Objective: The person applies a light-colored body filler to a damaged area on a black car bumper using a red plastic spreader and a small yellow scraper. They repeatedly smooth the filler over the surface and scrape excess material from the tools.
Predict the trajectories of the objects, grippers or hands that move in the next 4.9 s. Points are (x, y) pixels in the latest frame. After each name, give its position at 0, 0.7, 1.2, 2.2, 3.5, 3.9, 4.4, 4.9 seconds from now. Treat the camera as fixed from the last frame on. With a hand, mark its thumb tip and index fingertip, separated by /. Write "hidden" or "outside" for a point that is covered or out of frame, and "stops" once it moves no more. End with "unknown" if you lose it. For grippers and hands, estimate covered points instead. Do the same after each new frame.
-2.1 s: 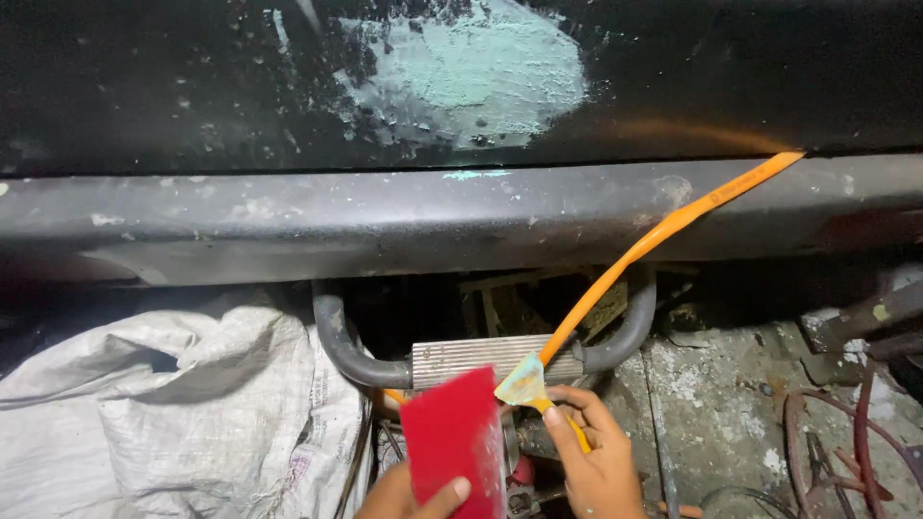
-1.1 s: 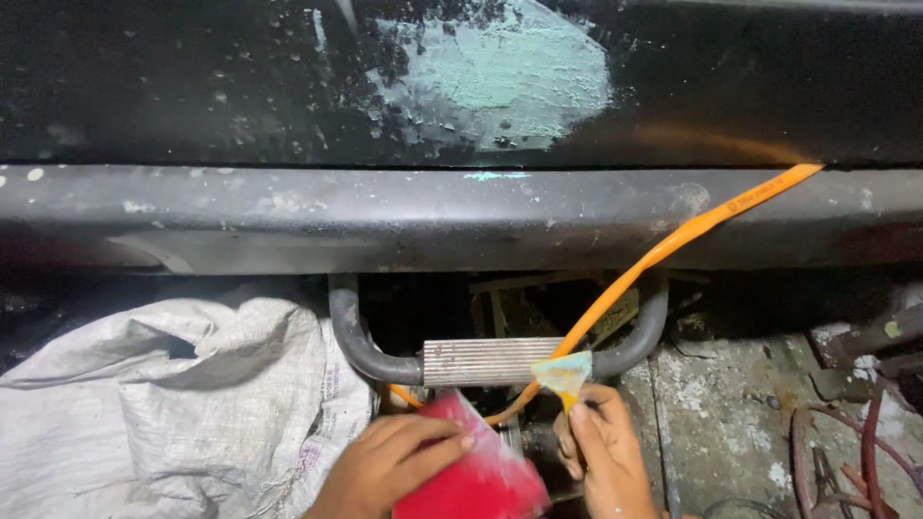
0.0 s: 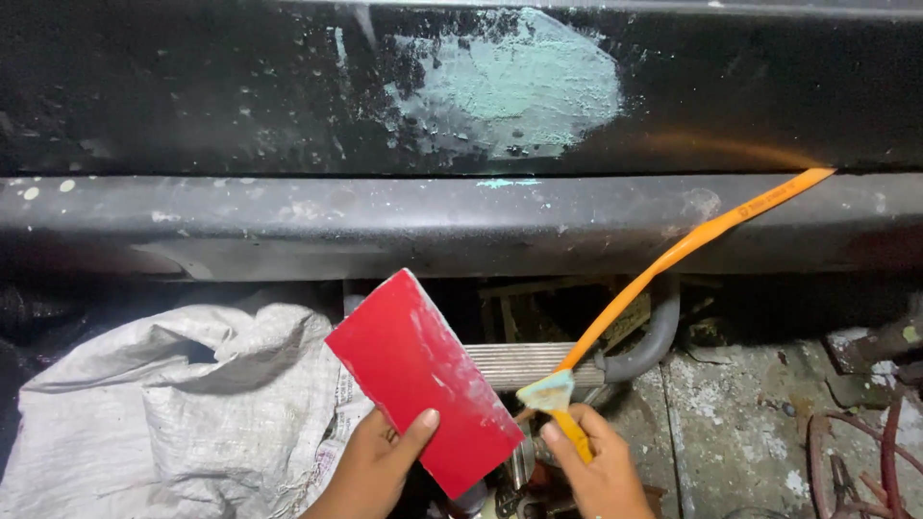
red plastic spreader: (424, 382) (447, 414) (465, 423) (460, 415) (437, 428) (378, 420) (381, 405) (380, 405)
small yellow scraper: (557, 405) (521, 431) (545, 409) (520, 406) (552, 436) (526, 468) (498, 489) (502, 483)
left hand: (432, 414)/(443, 394) (468, 449)/(479, 439) (476, 460)/(484, 472) (472, 447)/(475, 471) (383, 464)/(418, 401) (369, 423)/(413, 414) (385, 414)/(422, 408) (378, 410)/(421, 405)
right hand: (547, 426)/(540, 425) (526, 436)/(518, 450) (551, 415)/(541, 428) (523, 414)/(512, 422) (559, 442)/(551, 438) (533, 478)/(534, 467) (500, 502)/(508, 486) (505, 495)/(507, 482)

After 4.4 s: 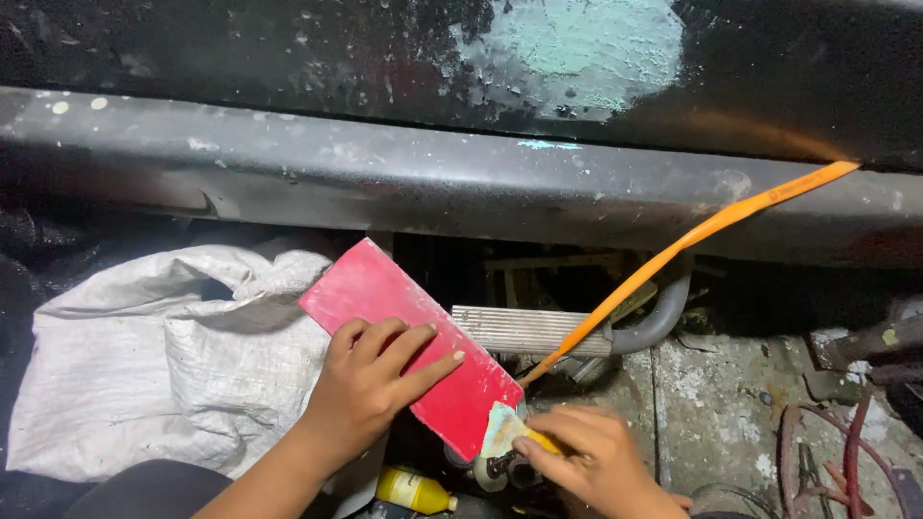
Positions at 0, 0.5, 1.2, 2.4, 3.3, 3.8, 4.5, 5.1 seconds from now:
red plastic spreader: (412, 347) (410, 347) (400, 324) (542, 78) (443, 232) (526, 113) (480, 153) (433, 203)
small yellow scraper: (515, 434) (517, 430) (600, 325) (661, 316) (583, 56) (768, 195) (705, 188) (614, 125)
left hand: (416, 356)/(452, 353) (408, 352)/(449, 351) (403, 330)/(401, 327) (571, 96)/(616, 35) (457, 256)/(498, 201) (541, 143)/(602, 77) (510, 183)/(543, 140) (450, 225)/(491, 172)
right hand: (517, 445)/(523, 432) (520, 441)/(522, 430) (614, 344)/(597, 329) (653, 344)/(657, 313) (614, 124)/(583, 53) (749, 249)/(770, 195) (686, 242)/(710, 190) (659, 168)/(610, 119)

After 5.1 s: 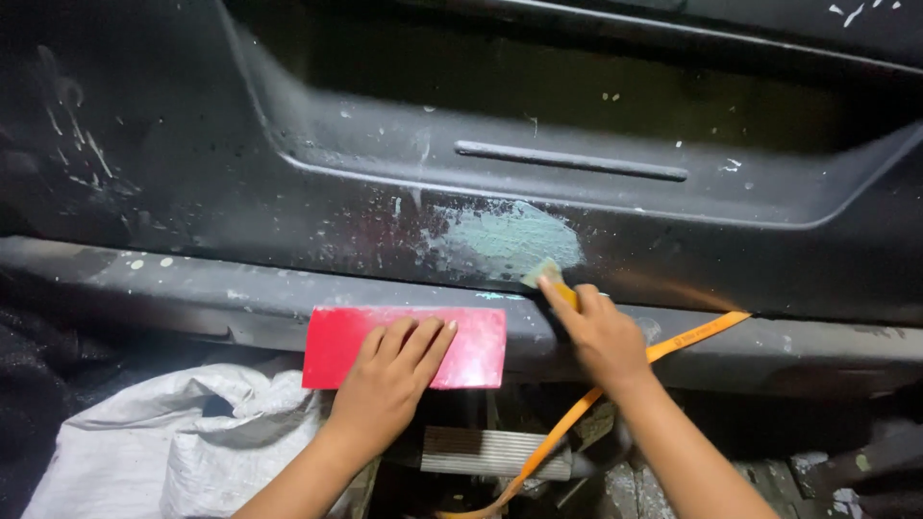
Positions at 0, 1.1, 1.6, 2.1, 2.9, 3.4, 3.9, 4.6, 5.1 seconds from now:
red plastic spreader: (404, 347) (446, 399) (400, 451) (422, 477) (455, 508) (427, 484) (409, 484) (422, 496) (425, 496)
small yellow scraper: (551, 283) (574, 449) (488, 500) (474, 488) (528, 406) (489, 480) (519, 485) (474, 490) (469, 475)
left hand: (417, 364)/(448, 326) (418, 422)/(442, 374) (399, 458)/(407, 479) (428, 499)/(436, 515) outside (425, 491)/(433, 478) (411, 500)/(419, 487) (425, 516)/outside (428, 512)/(430, 518)
right hand: (589, 315)/(546, 280) (571, 485)/(573, 451) (494, 504)/outside (483, 485)/(480, 506) (542, 417)/(524, 429) (506, 508)/(497, 473) (532, 513)/(525, 485) (485, 492)/(469, 499) (484, 478)/(477, 509)

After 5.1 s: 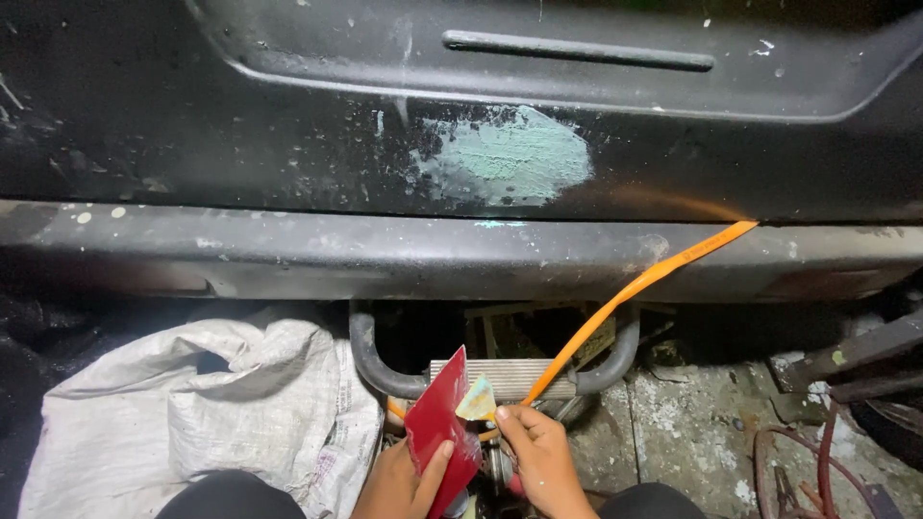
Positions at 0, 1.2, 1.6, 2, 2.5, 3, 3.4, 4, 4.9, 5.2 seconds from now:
red plastic spreader: (443, 430) (448, 421) (463, 457) (428, 406) (442, 411) (417, 365) (413, 283) (478, 175) (394, 369) (418, 437)
small yellow scraper: (485, 407) (492, 428) (508, 393) (489, 413) (498, 400) (502, 179) (609, 272) (588, 364) (558, 419) (514, 454)
left hand: (448, 445)/(450, 449) (452, 448)/(454, 441) (468, 460)/(469, 452) (430, 417)/(432, 411) (435, 435)/(468, 382) (426, 383)/(417, 384) (418, 307)/(453, 252) (494, 204)/(537, 161) (410, 394)/(422, 403) (431, 452)/(438, 489)
right hand: (500, 408)/(495, 436) (506, 435)/(490, 440) (525, 404)/(508, 411) (508, 432)/(495, 401) (514, 411)/(497, 400) (543, 201)/(505, 173) (610, 309)/(618, 277) (587, 396)/(594, 369) (570, 436)/(560, 423) (528, 463)/(515, 457)

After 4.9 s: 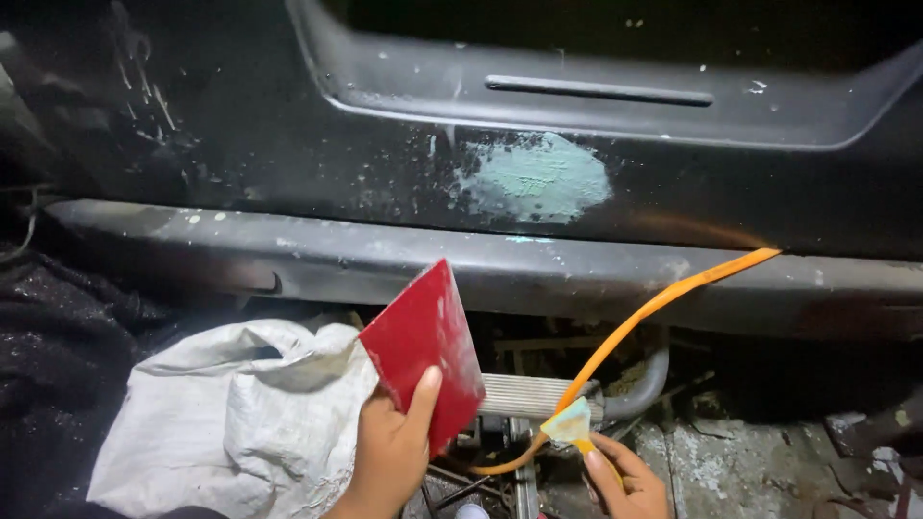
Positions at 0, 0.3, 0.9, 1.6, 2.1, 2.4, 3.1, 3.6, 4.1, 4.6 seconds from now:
red plastic spreader: (424, 355) (441, 425) (471, 460) (458, 474) (463, 480) outside outside outside (475, 501) (474, 502)
small yellow scraper: (577, 434) (533, 465) (523, 469) (532, 497) (529, 500) (532, 500) (538, 494) (590, 454) (513, 497) (512, 493)
left hand: (437, 377)/(446, 389) (452, 438)/(457, 475) (474, 473)/(473, 507) (472, 500)/(477, 501) (470, 495)/(480, 500) outside outside outside (473, 496)/(485, 487) (469, 495)/(483, 489)
right hand: (589, 450)/(580, 440) (546, 473)/(534, 469) (548, 509)/(532, 463) (548, 506)/(536, 499) (545, 505)/outside (547, 502)/outside (553, 496)/outside (608, 478)/(593, 478) outside/(522, 490) (528, 515)/(520, 484)

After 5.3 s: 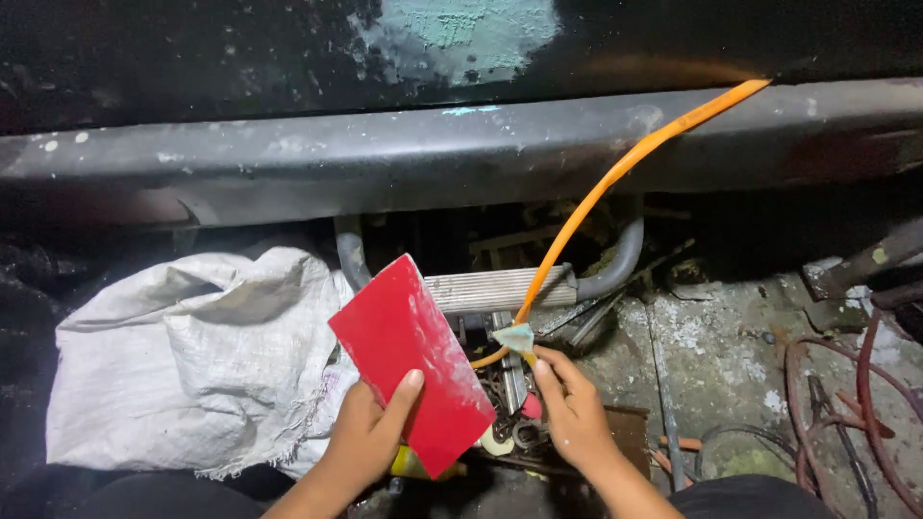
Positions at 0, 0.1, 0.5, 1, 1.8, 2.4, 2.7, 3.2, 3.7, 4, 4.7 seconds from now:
red plastic spreader: (412, 365) (418, 371) (433, 381) (428, 372) (439, 385) (472, 419) (468, 415) (464, 416) (458, 399) (405, 358) (461, 401)
small yellow scraper: (522, 346) (516, 353) (508, 362) (505, 366) (493, 368) (510, 388) (515, 399) (523, 412) (537, 416) (554, 356) (520, 377)
left hand: (417, 376)/(424, 397) (420, 377)/(427, 391) (434, 383)/(448, 389) (434, 385)/(444, 400) (425, 374)/(434, 365) (449, 401)/(465, 384) (452, 409)/(472, 386) (457, 410)/(473, 392) (440, 392)/(472, 371) (418, 380)/(425, 370) (478, 425)/(467, 430)
right hand: (539, 364)/(521, 347) (534, 372)/(518, 351) (527, 381)/(510, 362) (521, 395)/(510, 371) (513, 392)/(494, 366) (514, 382)/(484, 400) (516, 393)/(484, 400) (519, 403)/(491, 410) (498, 432)/(492, 416) (562, 357)/(552, 379) (525, 372)/(527, 399)

